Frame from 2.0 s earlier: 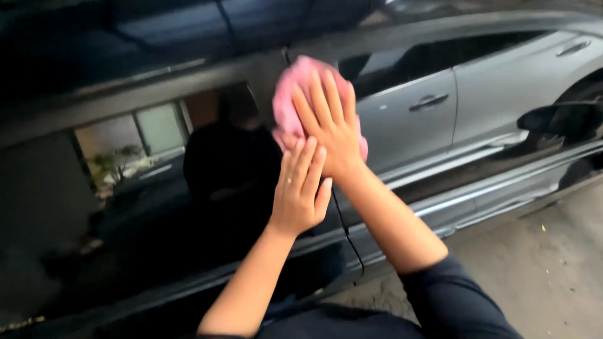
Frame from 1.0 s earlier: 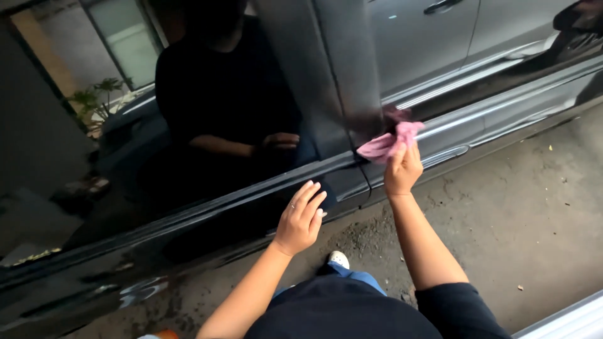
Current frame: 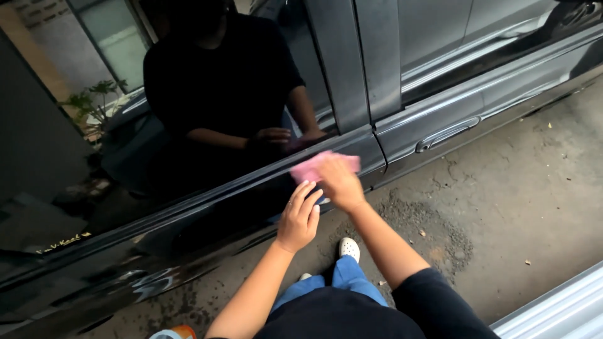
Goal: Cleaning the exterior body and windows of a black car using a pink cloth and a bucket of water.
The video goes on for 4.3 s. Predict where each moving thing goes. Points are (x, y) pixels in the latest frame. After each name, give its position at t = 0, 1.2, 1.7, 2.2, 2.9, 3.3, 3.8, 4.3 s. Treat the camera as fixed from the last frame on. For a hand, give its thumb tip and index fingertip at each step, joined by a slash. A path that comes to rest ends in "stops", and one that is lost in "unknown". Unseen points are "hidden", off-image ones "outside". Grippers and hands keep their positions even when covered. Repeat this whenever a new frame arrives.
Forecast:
pink cloth: (323, 167) (342, 168) (306, 170) (411, 131) (433, 122) (420, 129) (345, 186) (322, 199)
left hand: (317, 206)/(320, 190) (314, 213)/(316, 197) (324, 205)/(322, 184) (322, 207)/(321, 187) (322, 213)/(323, 194) (319, 217)/(320, 200) (318, 219)/(319, 203) (321, 223)/(323, 206)
right hand: (323, 183)/(316, 164) (334, 177)/(342, 159) (305, 190)/(304, 168) (387, 136)/(413, 132) (408, 125)/(435, 125) (397, 141)/(422, 133) (330, 183)/(361, 173) (309, 206)/(310, 198)

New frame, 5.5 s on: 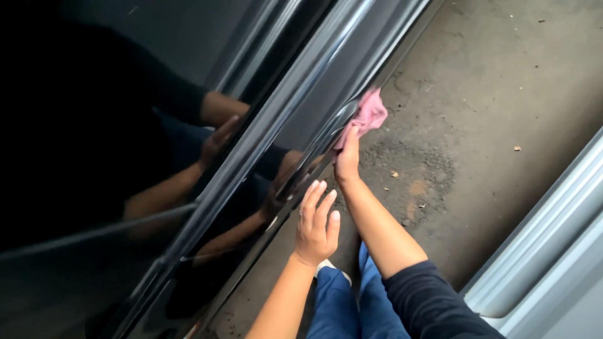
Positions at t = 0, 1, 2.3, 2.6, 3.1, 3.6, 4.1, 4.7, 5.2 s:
pink cloth: (366, 116) (415, 18) (414, 55) (358, 126) (358, 133) (316, 203) (234, 275) (196, 281) (209, 251)
left hand: (335, 210)/(333, 192) (350, 200)/(350, 181) (344, 197)/(342, 180) (322, 200)/(317, 188) (308, 203)/(314, 187) (302, 233)/(304, 219) (275, 267)/(281, 247) (249, 327)/(253, 303) (227, 324)/(234, 300)
right hand: (357, 133)/(346, 127) (410, 4)/outside (419, 64)/(390, 44) (357, 110)/(344, 104) (333, 153)/(323, 158) (290, 205)/(280, 197) (252, 259)/(228, 276) (214, 282)/(196, 284) (220, 240)/(206, 252)

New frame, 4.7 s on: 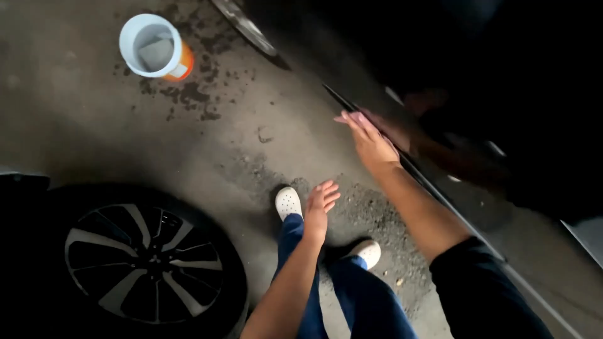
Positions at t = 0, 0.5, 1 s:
pink cloth: (363, 124) (377, 125) outside
left hand: (320, 187)/(332, 181) (324, 166)/(336, 162) (325, 153)/(339, 149)
right hand: (363, 147)/(358, 123) (391, 142)/(377, 123) (322, 11)/outside

